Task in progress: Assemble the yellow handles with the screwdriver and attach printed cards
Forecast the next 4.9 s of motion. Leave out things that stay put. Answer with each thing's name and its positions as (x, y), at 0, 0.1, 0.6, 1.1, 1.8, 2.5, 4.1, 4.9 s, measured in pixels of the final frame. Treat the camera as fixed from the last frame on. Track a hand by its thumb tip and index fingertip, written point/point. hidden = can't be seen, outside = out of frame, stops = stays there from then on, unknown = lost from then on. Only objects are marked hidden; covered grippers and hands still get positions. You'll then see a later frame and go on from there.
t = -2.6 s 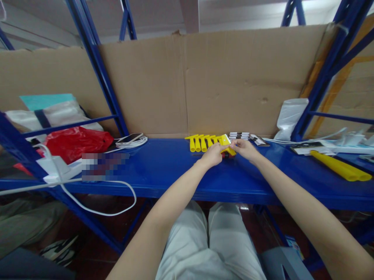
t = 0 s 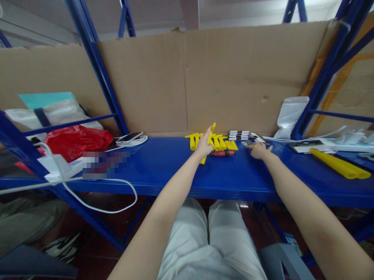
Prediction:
yellow scraper handle: (209, 142) (209, 141) (212, 142) (212, 142) (213, 142) (218, 155) (217, 155) (209, 150)
red and black screwdriver: (222, 153) (222, 153) (222, 153) (222, 153) (222, 153) (222, 153) (222, 153) (228, 146)
left hand: (208, 144)/(213, 125) (209, 145)/(213, 125) (212, 146)/(217, 127) (212, 146)/(218, 127) (213, 147)/(219, 127) (224, 159)/(227, 136) (224, 159)/(230, 137) (215, 147)/(208, 132)
right hand: (250, 150)/(244, 147) (250, 151)/(244, 148) (250, 149)/(245, 150) (247, 149)/(244, 151) (246, 150)/(243, 151) (234, 138)/(239, 137) (231, 140)/(234, 140) unknown

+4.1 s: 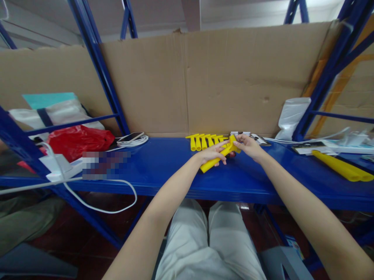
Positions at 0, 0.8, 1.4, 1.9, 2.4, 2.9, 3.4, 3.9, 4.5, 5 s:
yellow scraper handle: (218, 156) (209, 151) (208, 149) (212, 154) (211, 154) (211, 154) (209, 152) stops
red and black screwdriver: (230, 155) (232, 147) (234, 141) (252, 132) (253, 131) (252, 131) (245, 130) stops
left hand: (225, 160)/(231, 138) (216, 148)/(208, 133) (213, 145)/(203, 130) (220, 151)/(215, 135) (220, 151)/(216, 136) (220, 151)/(217, 136) (218, 148)/(211, 133) (217, 149)/(211, 133) (217, 148)/(210, 132) (217, 147)/(208, 132)

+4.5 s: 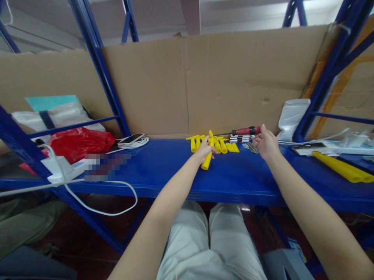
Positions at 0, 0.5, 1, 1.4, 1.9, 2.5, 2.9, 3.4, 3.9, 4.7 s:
right hand: (261, 121)/(262, 132) (259, 123)/(257, 131) (259, 125)/(254, 132) (257, 125)/(256, 132) (260, 123)/(254, 132) (259, 123)/(257, 132) (259, 125)/(253, 130) (258, 124)/(256, 134) (259, 123)/(253, 129) (257, 123)/(257, 132)

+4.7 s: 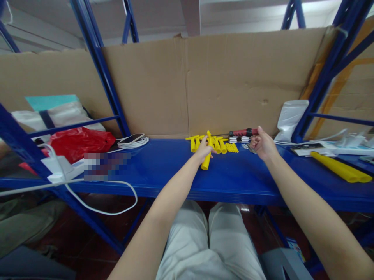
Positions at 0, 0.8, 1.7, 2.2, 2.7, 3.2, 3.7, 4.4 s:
yellow scraper handle: (207, 154) (207, 153) (208, 157) (207, 159) (207, 159) (207, 159) (207, 158) (189, 142)
red and black screwdriver: (241, 133) (230, 148) (219, 154) stops
black and white printed card: hidden hidden (257, 141) (258, 135) (259, 129) (260, 123) (224, 133) (223, 136)
left hand: (215, 149)/(209, 134) (211, 145)/(207, 133) (210, 151)/(209, 141) (210, 149)/(209, 139) (210, 149)/(209, 139) (208, 148)/(209, 142) (211, 148)/(209, 144) (191, 137)/(191, 138)
right hand: (256, 124)/(256, 133) (240, 143)/(240, 146) (253, 149)/(258, 145) unknown

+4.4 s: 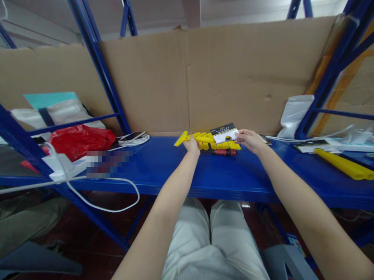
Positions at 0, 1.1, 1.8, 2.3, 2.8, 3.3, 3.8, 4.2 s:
yellow scraper handle: (190, 139) (227, 154) (234, 155) (229, 152) (225, 146) (241, 140) (337, 163) (333, 160)
black and white printed card: (224, 133) (218, 135) (219, 142) (212, 141) (212, 141) (230, 134) (312, 146) (311, 147)
left hand: (192, 134)/(193, 135) (207, 131)/(210, 134) (215, 140)/(214, 139) (206, 138)/(201, 135) (206, 138)/(202, 135) (205, 138)/(203, 135) stops
right hand: (233, 134)/(237, 134) (225, 135)/(230, 135) (225, 140)/(226, 138) (220, 144)/(219, 138) (219, 150)/(213, 149) (243, 145)/(232, 142) (317, 153)/(312, 150) (315, 155)/(314, 150)

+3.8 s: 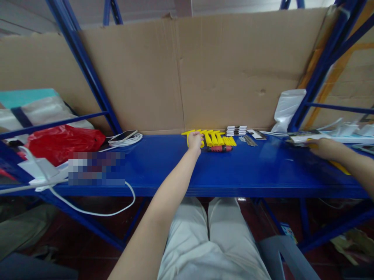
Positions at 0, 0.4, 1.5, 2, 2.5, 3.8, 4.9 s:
yellow scraper handle: (327, 156) (323, 153) stops
left hand: (201, 135)/(200, 132) (202, 135)/(200, 132) (202, 136)/(202, 133) (202, 137)/(202, 134) (208, 145)/(211, 144) (213, 143)/(213, 142) (212, 144)/(214, 144)

